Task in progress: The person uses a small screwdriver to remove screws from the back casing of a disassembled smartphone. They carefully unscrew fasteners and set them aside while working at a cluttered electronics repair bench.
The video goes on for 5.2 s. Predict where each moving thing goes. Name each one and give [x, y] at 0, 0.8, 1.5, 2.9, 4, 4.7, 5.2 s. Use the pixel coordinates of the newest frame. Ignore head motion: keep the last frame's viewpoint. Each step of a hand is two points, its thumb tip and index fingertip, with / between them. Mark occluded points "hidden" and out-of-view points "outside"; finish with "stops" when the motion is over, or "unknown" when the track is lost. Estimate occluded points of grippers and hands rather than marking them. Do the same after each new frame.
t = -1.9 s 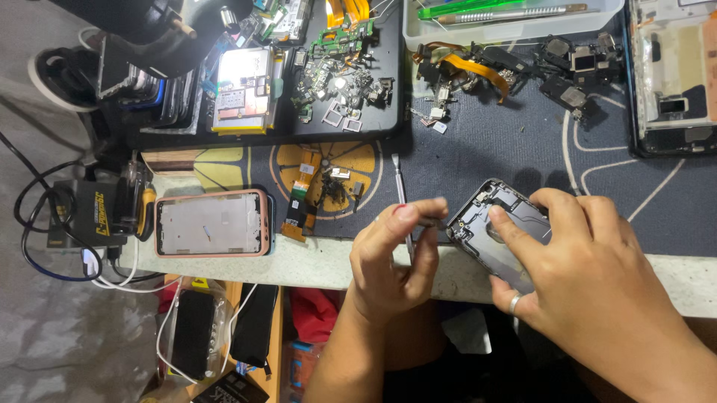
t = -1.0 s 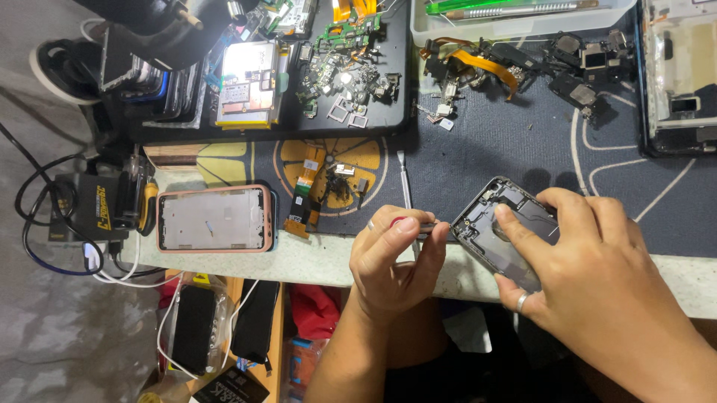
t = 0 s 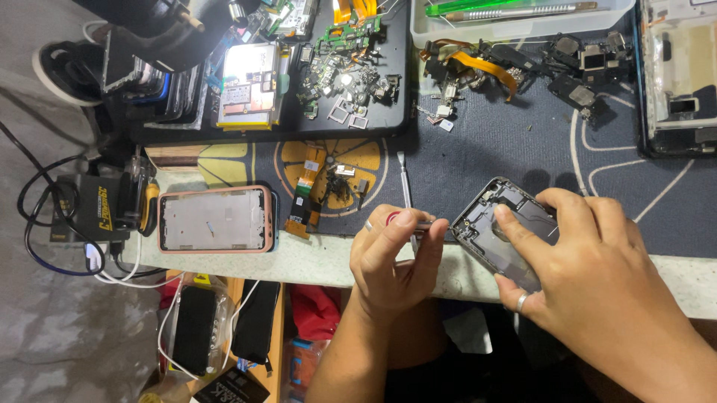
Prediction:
small screwdriver with red cap: [419, 223] [428, 222] [425, 228] [441, 223] [432, 224] stops
left hand: [441, 219]/[405, 214] [455, 225]/[413, 217] [446, 225]/[411, 219] [457, 221]/[435, 214] [444, 224]/[429, 214] [437, 231]/[421, 221] [441, 230]/[422, 221]

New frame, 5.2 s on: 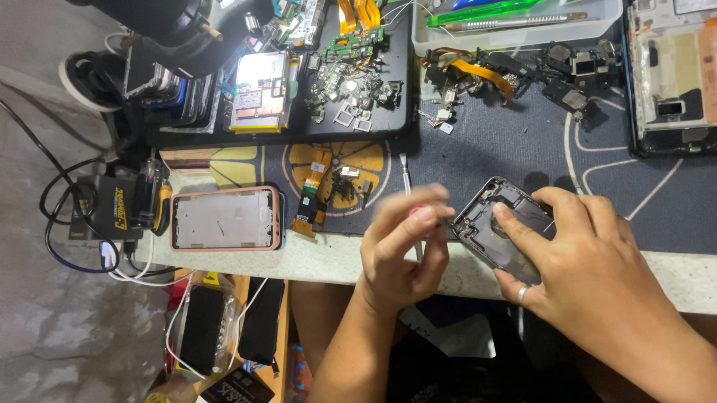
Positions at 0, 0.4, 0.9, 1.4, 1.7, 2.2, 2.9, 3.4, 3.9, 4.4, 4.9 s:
gray smartphone back casing: [513, 234] [512, 230] [505, 231] [503, 234] [508, 229] [514, 215] [517, 218] [516, 217] [512, 227] [511, 233] [512, 236]
small screwdriver with red cap: [431, 217] [413, 217] [425, 218] [430, 220] [406, 221] [403, 221] [416, 223] [429, 226] [436, 217] [428, 216] [444, 212]
left hand: [441, 224]/[424, 213] [426, 220]/[371, 209] [433, 229]/[371, 202] [455, 230]/[399, 206] [417, 217]/[366, 213] [417, 222]/[373, 218] [435, 222]/[394, 217] [450, 230]/[417, 223] [447, 220]/[430, 213] [435, 223]/[403, 221] [455, 218]/[435, 217]
right hand: [505, 278]/[499, 213] [502, 272]/[497, 211] [499, 248]/[498, 227] [480, 243]/[480, 221] [495, 276]/[508, 206] [514, 267]/[501, 218] [512, 272]/[501, 221] [510, 273]/[499, 221] [509, 278]/[493, 224] [508, 283]/[495, 227] [512, 289]/[495, 233]

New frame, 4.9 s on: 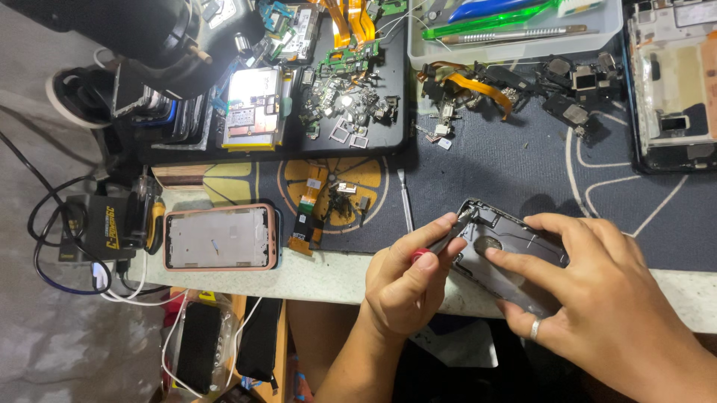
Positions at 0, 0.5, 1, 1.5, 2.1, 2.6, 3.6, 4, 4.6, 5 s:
gray smartphone back casing: [512, 259] [512, 260] [512, 260] [504, 259] [500, 254] [496, 255] [497, 263] stops
small screwdriver with red cap: [441, 241] [441, 246] [433, 246] [449, 266] [408, 245] [411, 248] [422, 284] [428, 282] stops
left hand: [453, 243]/[431, 249] [455, 248]/[424, 252] [448, 244]/[415, 252] [463, 265]/[436, 270] [421, 240]/[379, 247] [425, 240]/[386, 248] [428, 284]/[431, 272] [434, 288]/[441, 279] stops
right hand: [513, 313]/[495, 255] [511, 312]/[496, 256] [511, 311]/[496, 255] [502, 302]/[476, 223] [498, 302]/[480, 231] [495, 300]/[483, 223] [496, 306]/[463, 230] stops

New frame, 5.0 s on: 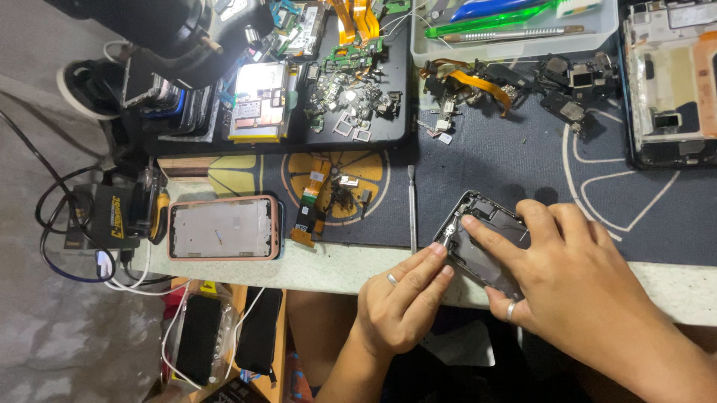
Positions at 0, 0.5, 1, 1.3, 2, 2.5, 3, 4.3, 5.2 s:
small screwdriver with red cap: [431, 268] [429, 269] [425, 266] [420, 271] [418, 267] [410, 259] [408, 256] [383, 251] [385, 251]
left hand: [436, 275]/[445, 262] [440, 274]/[440, 269] [434, 269]/[437, 260] [430, 262]/[431, 253] [430, 259]/[428, 250] [427, 254]/[421, 242] [425, 251]/[419, 241] [391, 249]/[382, 243] [394, 253]/[384, 247]
right hand: [495, 294]/[470, 221] [492, 291]/[470, 220] [494, 291]/[471, 220] [496, 289]/[471, 220] [496, 291]/[470, 218] [486, 295]/[473, 224] [483, 300]/[482, 229] [490, 282]/[460, 199] [491, 285]/[458, 209]

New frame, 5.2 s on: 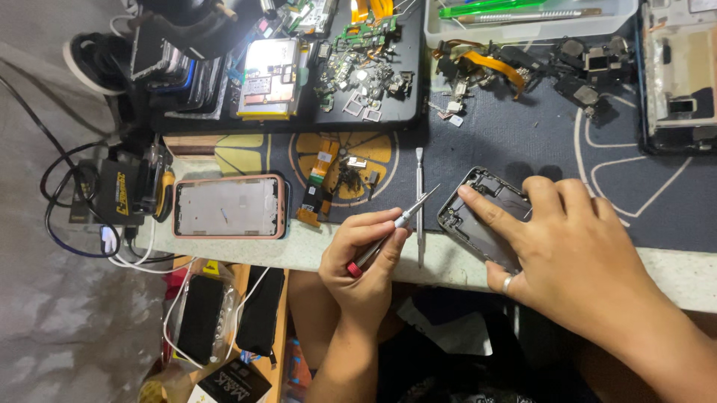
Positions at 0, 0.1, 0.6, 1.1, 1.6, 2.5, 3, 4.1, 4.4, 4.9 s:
gray smartphone back casing: [497, 227] [497, 227] [494, 224] [496, 225] [497, 226] [498, 230] [498, 230] [498, 237] [505, 250] [497, 254]
small screwdriver with red cap: [391, 231] [390, 231] [390, 227] [385, 222] [368, 221] [417, 249] [416, 248] [412, 240] [413, 240] [404, 235]
left hand: [400, 233]/[391, 226] [399, 232]/[387, 226] [394, 232]/[380, 219] [391, 230]/[338, 215] [372, 228]/[323, 224] [421, 253]/[392, 277] [427, 249]/[399, 275] [421, 247]/[385, 267] [423, 243]/[391, 258] [413, 243]/[377, 258]
right hand: [494, 269]/[464, 193] [494, 271]/[462, 195] [498, 270]/[460, 208] [499, 273]/[466, 209] [494, 270]/[468, 209] [490, 274]/[472, 207] [488, 275]/[472, 205] [489, 273]/[470, 200] [490, 288]/[465, 206] [472, 281]/[453, 195]

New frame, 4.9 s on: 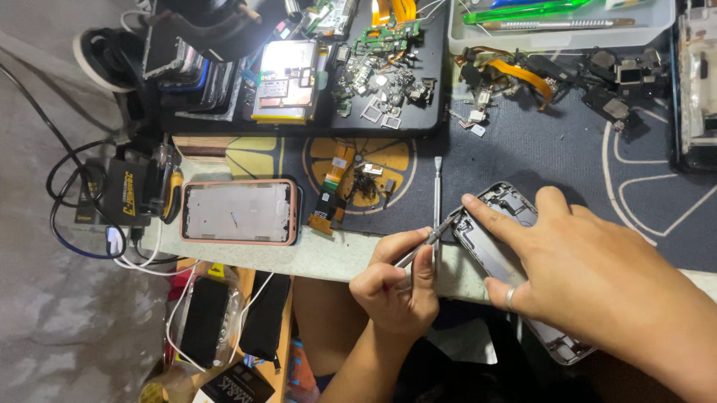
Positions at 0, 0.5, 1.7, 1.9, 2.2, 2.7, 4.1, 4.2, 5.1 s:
small screwdriver with red cap: [423, 244] [420, 245] [428, 253] [426, 253] [427, 253] [425, 253] [404, 226] [412, 224] [447, 259]
left hand: [432, 252]/[395, 268] [427, 251]/[389, 267] [438, 251]/[403, 272] [438, 252]/[403, 271] [439, 252]/[406, 273] [439, 252]/[406, 273] [409, 228]/[365, 225] [414, 230]/[373, 229] [458, 257]/[451, 284]
right hand: [492, 293]/[473, 203] [492, 290]/[481, 204] [480, 223]/[477, 209] [477, 222]/[478, 209] [478, 224]/[479, 211] [477, 221]/[480, 210] [508, 243]/[473, 213] [510, 246]/[469, 212] [514, 253]/[476, 224]

